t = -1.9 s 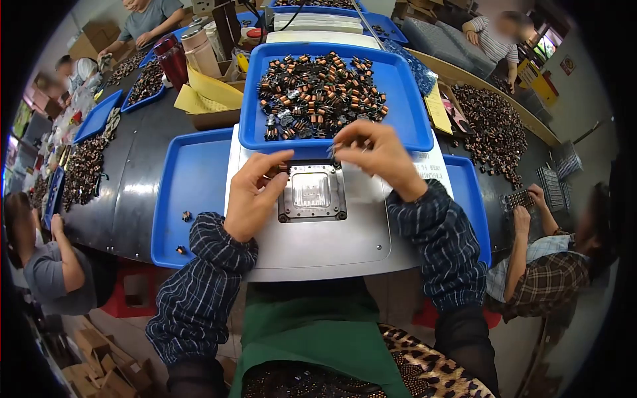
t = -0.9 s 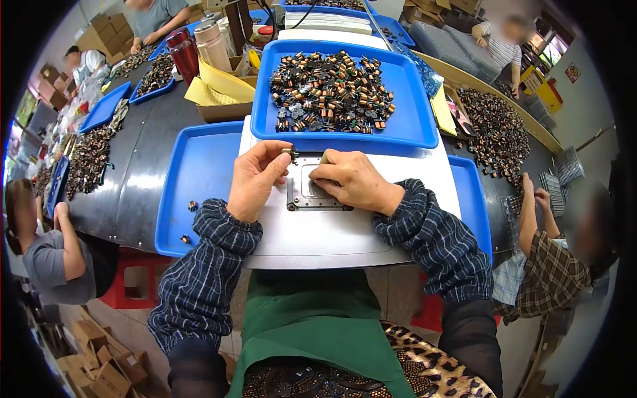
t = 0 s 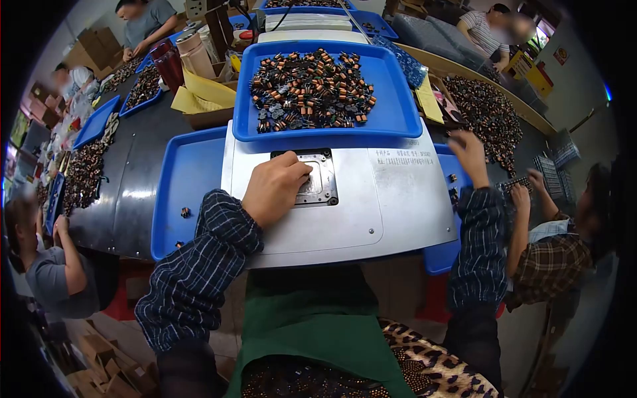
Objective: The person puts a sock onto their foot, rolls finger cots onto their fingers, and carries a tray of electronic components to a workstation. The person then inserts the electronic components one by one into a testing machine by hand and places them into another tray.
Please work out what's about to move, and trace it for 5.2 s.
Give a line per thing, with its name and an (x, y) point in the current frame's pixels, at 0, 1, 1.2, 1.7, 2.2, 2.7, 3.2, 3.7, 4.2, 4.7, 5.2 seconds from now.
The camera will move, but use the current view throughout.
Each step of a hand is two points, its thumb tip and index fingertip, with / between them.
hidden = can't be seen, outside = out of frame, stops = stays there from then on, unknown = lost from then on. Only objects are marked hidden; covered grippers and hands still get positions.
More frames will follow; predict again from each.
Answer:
copper coil inductor: hidden (370, 99) (320, 142) (299, 182) hidden hidden hidden hidden hidden hidden hidden
copper coil inductor: hidden hidden hidden (255, 96) (294, 168) (296, 169) (299, 171) hidden hidden hidden hidden
copper coil inductor: hidden hidden hidden hidden hidden (368, 107) (386, 105) (323, 148) (312, 171) (309, 172) (299, 182)
left hand: (303, 177)/(307, 171) (227, 139)/(225, 129) (265, 115)/(259, 107) (252, 107)/(255, 94) (290, 173)/(293, 164) (302, 180)/(308, 173) (294, 172)/(298, 164) (211, 157)/(208, 146) (280, 129)/(272, 113) (266, 127)/(263, 116) (267, 128)/(263, 118)
right hand: (451, 143)/(454, 135) (371, 100)/(370, 94) (321, 147)/(323, 139) (299, 180)/(304, 174) (379, 88)/(371, 87) (368, 111)/(376, 103) (391, 88)/(388, 93) (316, 137)/(324, 144) (307, 180)/(312, 171) (311, 179)/(307, 170) (302, 186)/(299, 178)

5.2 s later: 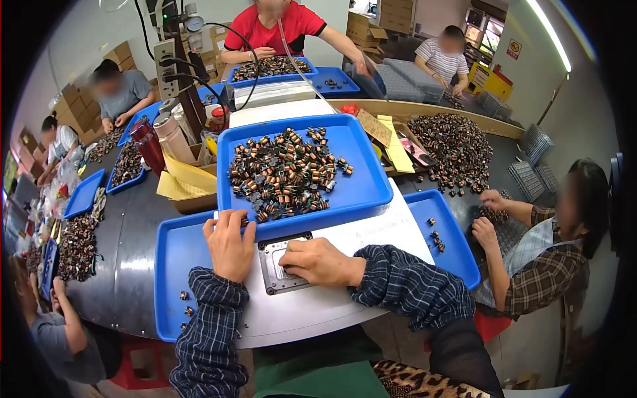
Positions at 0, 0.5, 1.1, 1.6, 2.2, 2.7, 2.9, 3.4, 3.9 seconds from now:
left hand: (250, 223)/(245, 213) (265, 236)/(260, 218) (255, 231)/(254, 221) outside outside outside outside outside outside

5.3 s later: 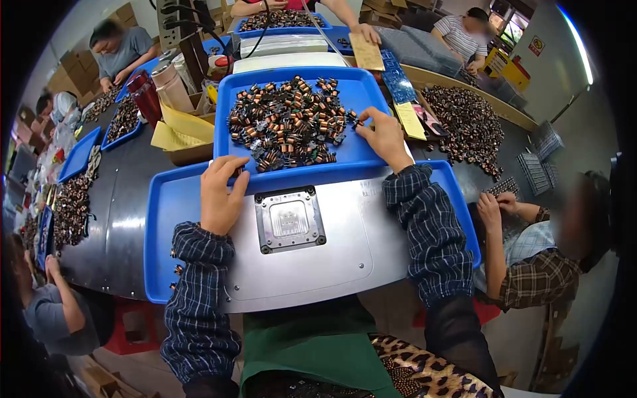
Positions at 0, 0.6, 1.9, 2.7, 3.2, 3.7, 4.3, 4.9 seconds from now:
copper coil inductor: (239, 170) (228, 169) (235, 182) (287, 217) (241, 226) (201, 234) hidden hidden
copper coil inductor: (356, 121) (356, 125) (438, 194) hidden hidden hidden hidden hidden
copper coil inductor: hidden hidden hidden (349, 128) (301, 185) (287, 218) (283, 219) hidden
left hand: (245, 174)/(245, 161) (234, 171)/(233, 157) (242, 186)/(242, 166) (282, 220)/(286, 211) (286, 220)/(293, 213) (189, 220)/(184, 207) (261, 162)/(255, 145) (249, 152)/(247, 144)
right hand: (357, 129)/(362, 119) (358, 131)/(360, 124) (429, 171)/(433, 164) (348, 129)/(348, 128) (304, 188)/(292, 178) (293, 220)/(286, 213) (290, 220)/(286, 215) (322, 152)/(328, 143)

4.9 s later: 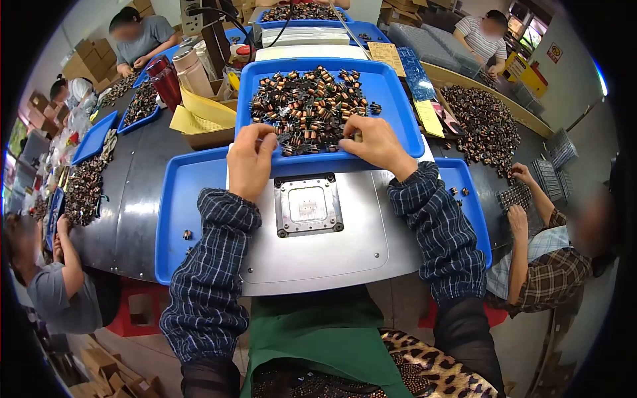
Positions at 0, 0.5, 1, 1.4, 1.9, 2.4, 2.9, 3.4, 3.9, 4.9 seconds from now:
copper coil inductor: (267, 139) (249, 148) (253, 159) (293, 188) (309, 201) (282, 194) hidden hidden hidden hidden
copper coil inductor: (347, 137) (314, 191) (300, 207) hidden hidden hidden hidden hidden hidden hidden
copper coil inductor: hidden (365, 138) (365, 138) (365, 138) (369, 133) (318, 183) (308, 201) (375, 148) hidden hidden
copper coil inductor: hidden hidden (252, 136) (252, 136) (252, 136) (252, 136) (252, 136) (256, 137) (295, 190) (208, 201)
copper coil inductor: hidden hidden hidden hidden hidden hidden hidden hidden (349, 138) (309, 200)
left hand: (272, 136)/(270, 128) (265, 146)/(264, 139) (267, 159)/(264, 148) (292, 195)/(294, 184) (308, 203)/(310, 197) (283, 199)/(288, 189) (229, 164)/(225, 149) (252, 144)/(258, 134) (291, 193)/(296, 180) (208, 205)/(206, 194)
right hand: (343, 141)/(349, 132) (319, 192)/(312, 186) (307, 207)/(301, 201) (370, 118)/(360, 114) (362, 138)/(365, 129) (320, 188)/(316, 180) (309, 204)/(308, 196) (355, 126)/(348, 120) (351, 141)/(351, 133) (311, 204)/(308, 194)

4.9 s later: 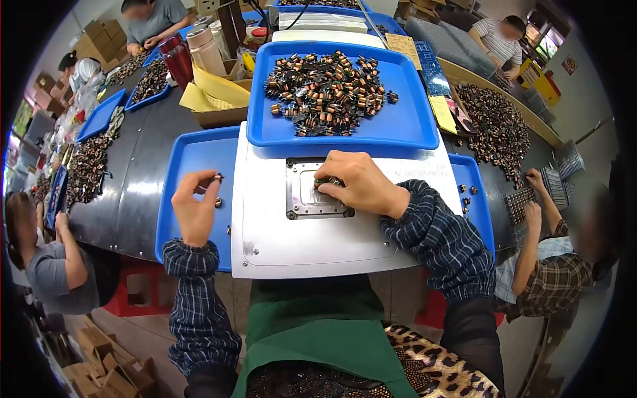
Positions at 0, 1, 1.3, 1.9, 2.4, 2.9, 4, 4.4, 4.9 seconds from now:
copper coil inductor: hidden (289, 121) (295, 150) (324, 186) (272, 179) (225, 173) hidden hidden hidden
copper coil inductor: hidden hidden (377, 103) (355, 129) (330, 162) (320, 185) hidden hidden hidden
copper coil inductor: hidden hidden hidden (382, 125) (351, 157) (336, 182) (413, 155) (422, 155) hidden
copper coil inductor: hidden hidden hidden hidden hidden hidden (285, 110) (295, 136) (322, 185)
left hand: (215, 183)/(214, 171) (287, 125)/(282, 114) (293, 155)/(295, 146) (318, 187)/(325, 180) (322, 192)/(326, 188) (223, 179)/(220, 170) (287, 117)/(283, 107) (290, 142)/(295, 128) (318, 186)/(321, 180)
right hand: (323, 188)/(321, 177) (367, 100)/(366, 93) (367, 105)/(378, 99) (363, 135)/(356, 125) (338, 165)/(335, 156) (328, 187)/(325, 178) (459, 154)/(466, 152) (418, 155)/(433, 158) (465, 153)/(470, 146)

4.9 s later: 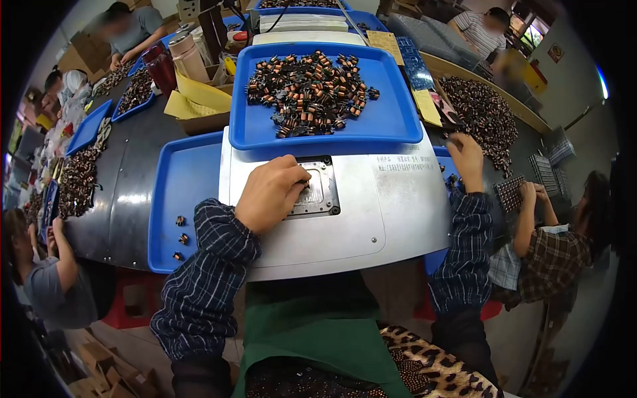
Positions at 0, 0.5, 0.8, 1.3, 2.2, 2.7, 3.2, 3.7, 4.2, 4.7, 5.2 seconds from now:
copper coil inductor: (306, 184) (231, 186) (194, 188) hidden hidden hidden hidden hidden hidden hidden hidden
copper coil inductor: hidden hidden (363, 113) (384, 113) (314, 153) (299, 186) hidden hidden hidden hidden hidden
copper coil inductor: hidden hidden hidden hidden (264, 129) (268, 153) (291, 171) (307, 184) (252, 183) (205, 183) hidden
copper coil inductor: hidden hidden hidden hidden hidden hidden hidden (376, 113) (383, 111) (303, 185) (298, 190)
left hand: (302, 186)/(304, 180) (301, 189)/(301, 187) (198, 191)/(196, 184) (275, 124)/(273, 108) (266, 140)/(260, 124) (264, 142)/(269, 144) (287, 174)/(288, 163) (304, 186)/(306, 180) (305, 188)/(309, 181) (206, 187)/(205, 176) (287, 134)/(278, 125)
right hand: (450, 144)/(456, 138) (357, 117)/(347, 97) (364, 121)/(362, 107) (378, 120)/(387, 110) (323, 158)/(317, 145) (295, 188)/(306, 181) (351, 105)/(346, 110) (367, 118)/(376, 113) (377, 121)/(379, 111) (308, 189)/(300, 179) (309, 191)/(298, 182)

